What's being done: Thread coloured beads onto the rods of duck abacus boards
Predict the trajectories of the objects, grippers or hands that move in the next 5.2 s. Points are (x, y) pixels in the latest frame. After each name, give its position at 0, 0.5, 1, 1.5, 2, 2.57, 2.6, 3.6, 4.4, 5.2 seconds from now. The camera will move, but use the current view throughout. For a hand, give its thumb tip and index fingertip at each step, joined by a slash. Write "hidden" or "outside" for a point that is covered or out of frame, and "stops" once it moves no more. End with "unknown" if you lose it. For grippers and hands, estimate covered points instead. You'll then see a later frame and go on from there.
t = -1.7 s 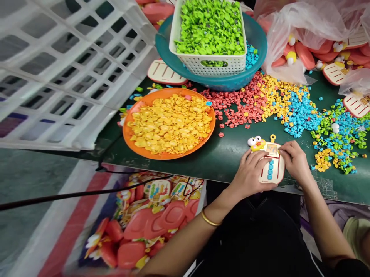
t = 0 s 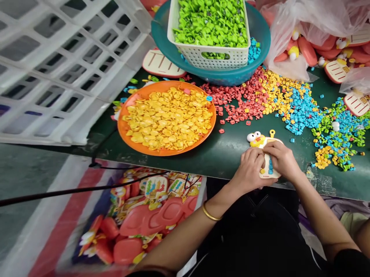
left hand: (276, 180)/(265, 167) (277, 181)/(272, 156) (277, 179)/(271, 158) (277, 178)/(280, 151) (279, 175)/(279, 150) (278, 167)/(270, 149) (277, 168)/(268, 152) (274, 175)/(267, 160) (278, 174)/(274, 153) (278, 174)/(278, 154)
right hand: (274, 148)/(265, 149) (283, 137)/(279, 138) (276, 151)/(268, 151) (290, 122)/(288, 124) (283, 142)/(276, 141) (278, 150)/(273, 145) (278, 151)/(272, 146) (283, 152)/(276, 152) (307, 136)/(303, 134) (302, 146)/(295, 143)

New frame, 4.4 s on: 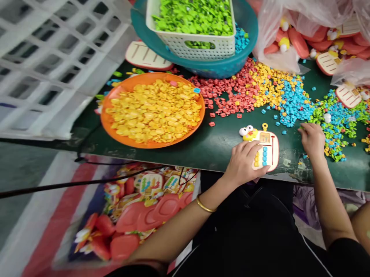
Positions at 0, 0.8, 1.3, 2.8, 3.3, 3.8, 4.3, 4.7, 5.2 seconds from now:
green bead: hidden hidden hidden (282, 145) (275, 157) stops
left hand: (268, 166)/(264, 145) (267, 166)/(268, 146) (270, 161)/(270, 133) (274, 172)/(274, 131) (271, 172)/(276, 146) (272, 173)/(277, 157) (276, 175)/(276, 146) (280, 174)/(274, 154) (274, 181)/(271, 156)
right hand: (297, 128)/(294, 127) (292, 138)/(285, 135) (271, 137)/(268, 140) (276, 137)/(269, 134) (315, 119)/(310, 111) (302, 133)/(300, 135) (276, 141)/(272, 140) (295, 133)/(291, 134) (283, 144)/(280, 143)

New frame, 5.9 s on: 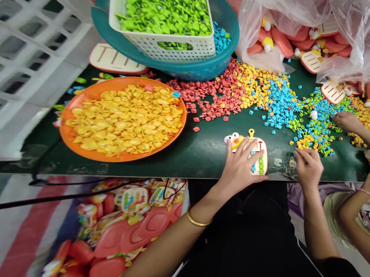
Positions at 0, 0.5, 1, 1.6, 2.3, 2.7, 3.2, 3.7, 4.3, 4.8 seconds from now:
cream duck abacus board: (251, 157) (251, 155) (251, 157) (250, 160) (240, 167) hidden hidden hidden hidden hidden
cream duck abacus board: (312, 61) (312, 61) (312, 61) (312, 61) (312, 61) (308, 58) (242, 149) (242, 160) (247, 156) (245, 160)
yellow bead: hidden hidden (245, 172) (245, 172) (238, 186) hidden hidden hidden hidden hidden
green bead: (261, 171) (261, 171) (261, 171) (261, 171) (257, 181) hidden hidden hidden hidden hidden
green bead: (261, 166) (261, 166) (261, 166) (261, 166) (257, 177) hidden hidden hidden hidden hidden
left hand: (268, 177)/(265, 152) (268, 176)/(264, 152) (279, 167)/(281, 171) (244, 146)/(232, 133) (232, 155)/(220, 134) unknown
right hand: (292, 154)/(288, 150) (312, 159)/(310, 159) (286, 170)/(282, 165) (263, 146)/(258, 145) (256, 154)/(248, 151) (302, 72)/(309, 59) (270, 161)/(252, 159) (237, 119)/(231, 123) (261, 140)/(254, 136) (244, 143)/(232, 142)

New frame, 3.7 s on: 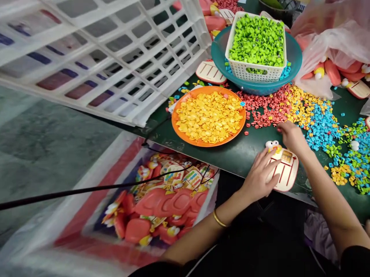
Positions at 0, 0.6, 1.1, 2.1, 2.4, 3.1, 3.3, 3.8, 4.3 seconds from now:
left hand: (279, 175)/(283, 162) (286, 180)/(290, 164) (288, 184)/(287, 156) (284, 183)/(286, 169) (284, 184)/(284, 169) (286, 181)/(285, 164) (286, 181)/(281, 159) (282, 175)/(280, 163) (282, 175)/(286, 162)
right hand: (282, 131)/(276, 133) (299, 155)/(293, 150) (287, 154)/(277, 150) (300, 158)/(298, 160) (298, 155)/(293, 155) (297, 143)/(292, 142) (298, 158)/(292, 157) (292, 170)/(284, 168) (293, 147)/(290, 148)

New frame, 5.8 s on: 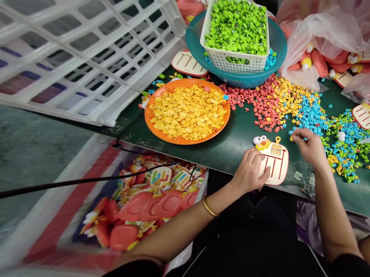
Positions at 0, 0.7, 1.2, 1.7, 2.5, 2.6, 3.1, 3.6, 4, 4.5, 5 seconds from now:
yellow bead: (292, 138) hidden hidden hidden (268, 162) (269, 161) (266, 170) stops
left hand: (268, 167)/(267, 160) (271, 168)/(269, 157) (271, 170)/(284, 160) (271, 169)/(275, 158) (277, 173)/(272, 159) (277, 173)/(271, 162) (278, 172)/(268, 167) (278, 173)/(268, 167) stops
right hand: (291, 135)/(287, 137) (285, 158)/(277, 157) (283, 119)/(281, 121) (286, 149)/(285, 151) (287, 154)/(280, 146) (287, 153)/(280, 146) (285, 161)/(277, 156) (287, 163)/(282, 160) (282, 160)/(282, 160) (280, 158)/(280, 144) (284, 153)/(280, 142)

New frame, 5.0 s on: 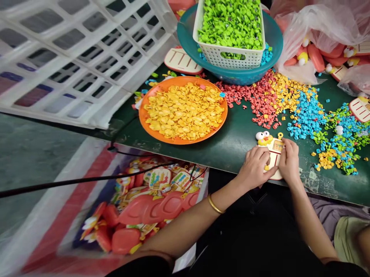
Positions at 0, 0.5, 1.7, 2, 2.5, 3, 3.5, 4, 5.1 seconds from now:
yellow bead: hidden hidden hidden hidden (286, 145) (287, 145) (286, 145) hidden (297, 152)
left hand: (276, 167)/(269, 166) (277, 168)/(268, 166) (277, 167)/(269, 164) (277, 166)/(269, 164) (278, 168)/(269, 165) (277, 168)/(269, 165) (277, 167)/(269, 165) (277, 167)/(269, 164) (298, 162)/(298, 148)
right hand: (284, 149)/(280, 138) (282, 147)/(282, 144) (285, 148)/(280, 147) (289, 146)/(287, 138) (286, 148)/(284, 149) (288, 148)/(286, 147) (286, 149)/(283, 149) (297, 144)/(292, 140) (297, 154)/(288, 150)

